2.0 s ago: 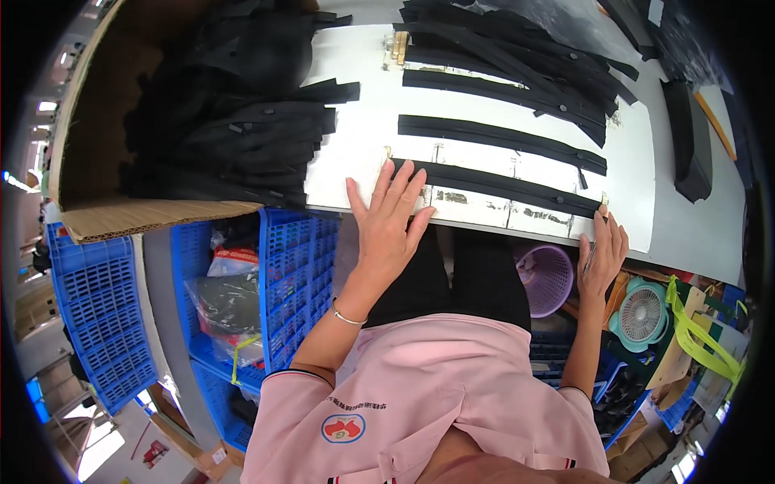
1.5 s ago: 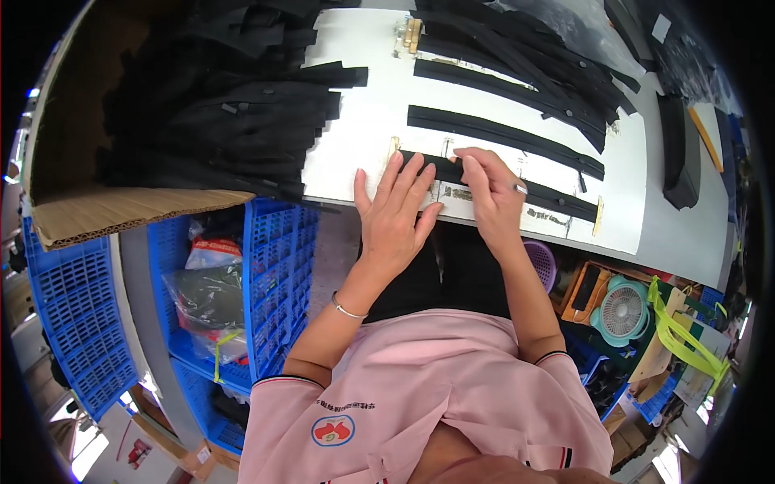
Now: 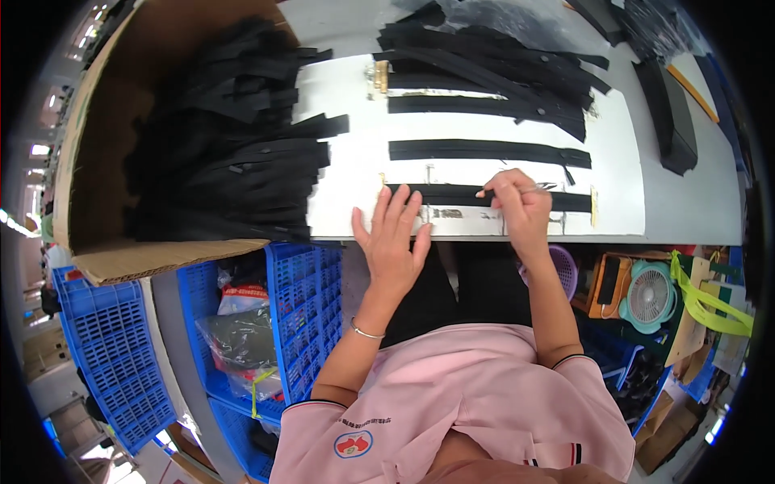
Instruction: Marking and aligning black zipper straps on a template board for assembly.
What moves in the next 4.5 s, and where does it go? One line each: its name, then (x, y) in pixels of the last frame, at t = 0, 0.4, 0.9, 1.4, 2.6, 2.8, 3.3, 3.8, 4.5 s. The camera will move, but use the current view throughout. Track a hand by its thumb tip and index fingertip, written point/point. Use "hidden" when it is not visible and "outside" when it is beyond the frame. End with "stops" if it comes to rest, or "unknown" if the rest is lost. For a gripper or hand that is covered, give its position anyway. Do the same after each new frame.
marking pen: (515, 190) (525, 181) (535, 188) (527, 185) (595, 194) (589, 194) (579, 197) (581, 201) (598, 206)
black zipper strap: (489, 196) (491, 195) (493, 195) (492, 195) (501, 195) (504, 195) (504, 196) (503, 195) (500, 151)
black zipper strap: (490, 149) (490, 149) (490, 149) (490, 149) (490, 149) (490, 149) (490, 149) (490, 149) (494, 125)
left hand: (426, 227)/(417, 198) (423, 225)/(413, 195) (489, 203)/(491, 193) (490, 205)/(492, 195) (485, 202)/(487, 193) (520, 204)/(522, 193) (541, 205)/(546, 196) (542, 204)/(546, 196) (530, 161)/(535, 129)
right hand: (496, 179)/(484, 189) (509, 174)/(503, 181) (520, 173)/(512, 179) (509, 174)/(508, 182) (583, 181)/(571, 187) (576, 181)/(565, 187) (565, 185)/(559, 188) (568, 188)/(559, 198) (586, 191)/(574, 195)

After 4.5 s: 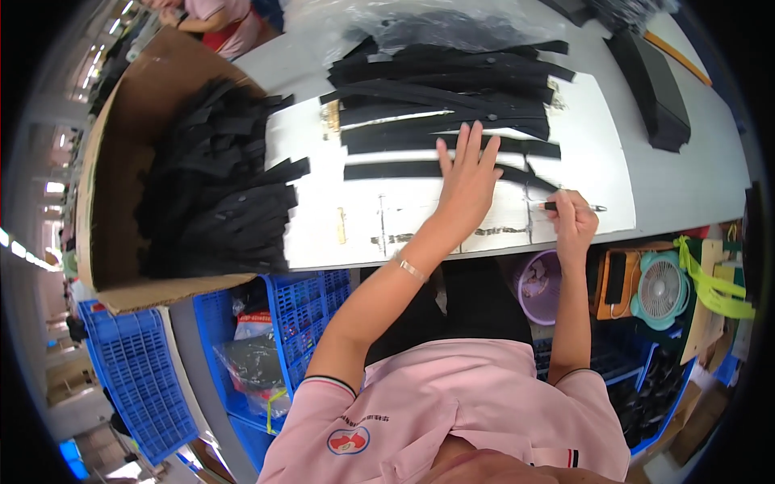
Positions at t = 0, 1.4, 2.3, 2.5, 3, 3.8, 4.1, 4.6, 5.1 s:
marking pen: (574, 207) (566, 198) (568, 198) (567, 197) (569, 207) (570, 213) (570, 210) (575, 205) (554, 212)
black zipper strap: (454, 169) (443, 154) stops
left hand: (494, 172)/(494, 139) (290, 222)/(271, 200) (272, 238)/(244, 228) (266, 236)/(229, 230) (261, 232)/(223, 234) unknown
right hand: (558, 193)/(547, 200) (551, 186)/(544, 191) (554, 186)/(546, 187) (554, 185)/(546, 187) (558, 194)/(550, 196) (558, 201)/(550, 203) (559, 198)/(549, 199) (562, 193)/(553, 192) (549, 196)/(546, 180)

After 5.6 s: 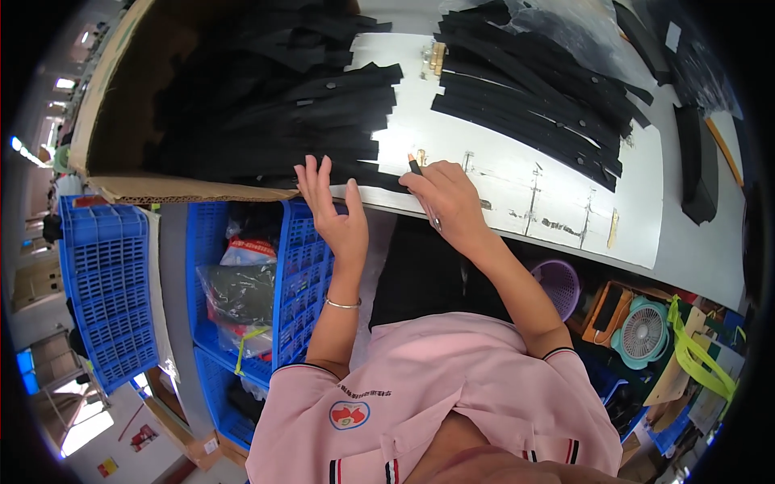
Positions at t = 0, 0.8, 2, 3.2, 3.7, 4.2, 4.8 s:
marking pen: (424, 194) (619, 244) (596, 253) (496, 176) (490, 183) (540, 193) (554, 193)
black zipper strap: (317, 173) (512, 194) (527, 199) (518, 195) stops
left hand: (351, 182)/(328, 157) (460, 223)/(448, 181) (436, 210)/(431, 170) (461, 216)/(450, 176) unknown
right hand: (419, 191)/(410, 180) (605, 232)/(610, 219) (591, 240)/(601, 228) (472, 170)/(472, 169) (467, 179)/(466, 185) (513, 180)/(506, 179) (536, 183)/(535, 192)

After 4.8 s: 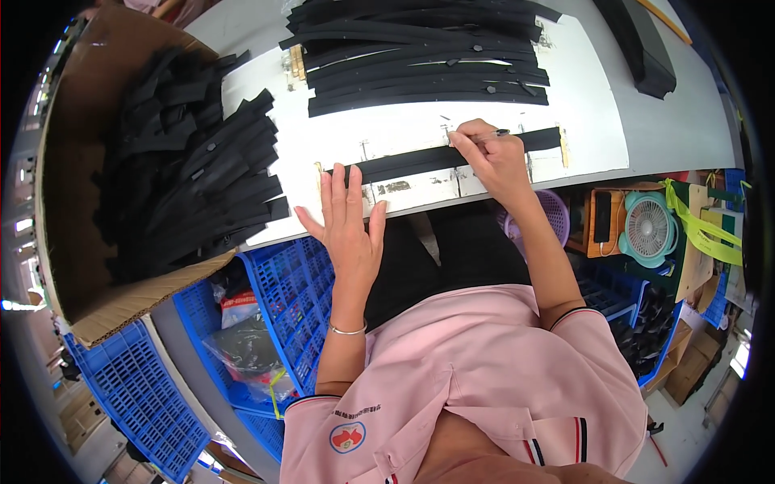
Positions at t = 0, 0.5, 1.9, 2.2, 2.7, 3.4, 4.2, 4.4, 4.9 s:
marking pen: (480, 137) (477, 142) (533, 190) (539, 186) (545, 140) (543, 147) (575, 147) (575, 147) (567, 144)
black zipper strap: (443, 157) (440, 158) (450, 155) (450, 155) (441, 158) (442, 160) (432, 98) (436, 108) (436, 108)
left hand: (381, 204)/(355, 170) (441, 169)/(441, 157) (457, 166)/(457, 155) (503, 161)/(505, 151) (505, 160)/(505, 152) (506, 160)/(507, 150) (490, 128)/(481, 96) (392, 146)/(389, 117) (251, 152)/(250, 137)
right hand: (455, 137)/(460, 145) (451, 136)/(458, 141) (522, 169)/(531, 148) (525, 167)/(537, 146) (525, 133)/(522, 136) (523, 142)/(524, 151) (559, 133)/(545, 137) (559, 133)/(546, 137) (548, 131)/(539, 135)

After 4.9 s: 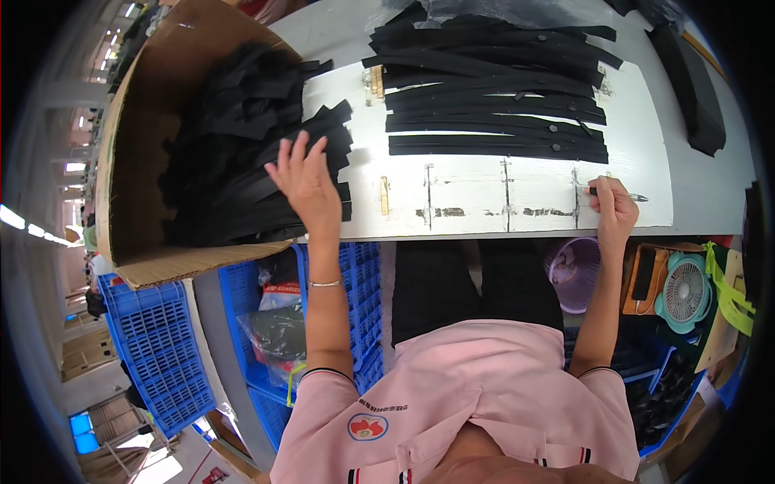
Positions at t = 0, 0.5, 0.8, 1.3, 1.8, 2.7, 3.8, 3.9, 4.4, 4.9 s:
marking pen: (616, 195) (607, 222) (572, 228) (604, 211) (593, 209) (469, 177) (541, 179) stops
black zipper strap: hidden (460, 193) (478, 188) (495, 184) (497, 189) (496, 190) (501, 193) stops
left hand: (324, 156)/(324, 142) (547, 202)/(553, 176) (533, 207)/(540, 180) (445, 222)/(427, 185) (444, 233)/(426, 195) (450, 233)/(430, 196) (440, 236)/(423, 199) (440, 236)/(423, 199) (497, 216)/(490, 192) (499, 202)/(498, 194)
right hand: (600, 180)/(591, 183) (590, 194)/(591, 177) (563, 219)/(566, 197) (587, 215)/(592, 189) (575, 207)/(571, 184) (443, 177)/(445, 176) (521, 173)/(515, 179) stops

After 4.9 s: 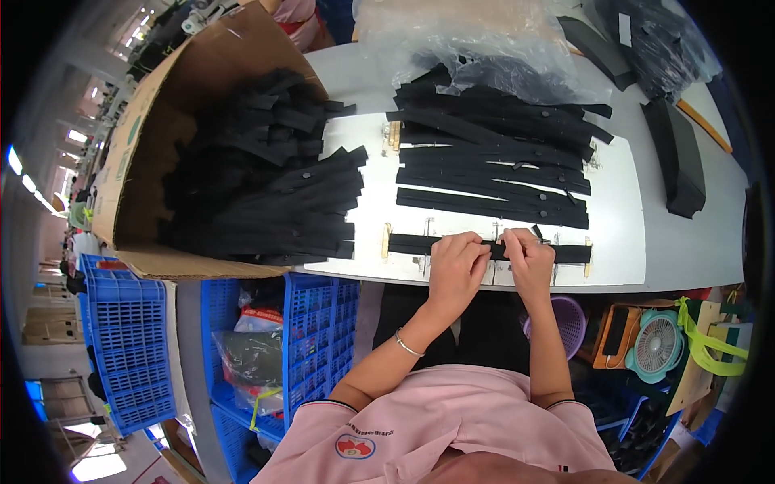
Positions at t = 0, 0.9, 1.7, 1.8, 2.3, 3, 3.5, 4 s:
marking pen: (524, 242) (528, 240) (545, 238) (546, 236) (542, 237) (538, 232) (530, 230) (531, 223)
left hand: (486, 257)/(487, 250) (488, 255)/(487, 249) (496, 254)/(494, 251) (497, 253)/(495, 250) (497, 256)/(498, 250) (492, 250)/(491, 246) (485, 247)/(484, 243) (486, 239)/(485, 236)
right hand: (507, 232)/(504, 238) (511, 231)/(507, 235) (530, 227)/(522, 233) (530, 226)/(522, 232) (529, 222)/(522, 228) (522, 221)/(515, 225) (514, 219)/(506, 222) (512, 209)/(505, 214)

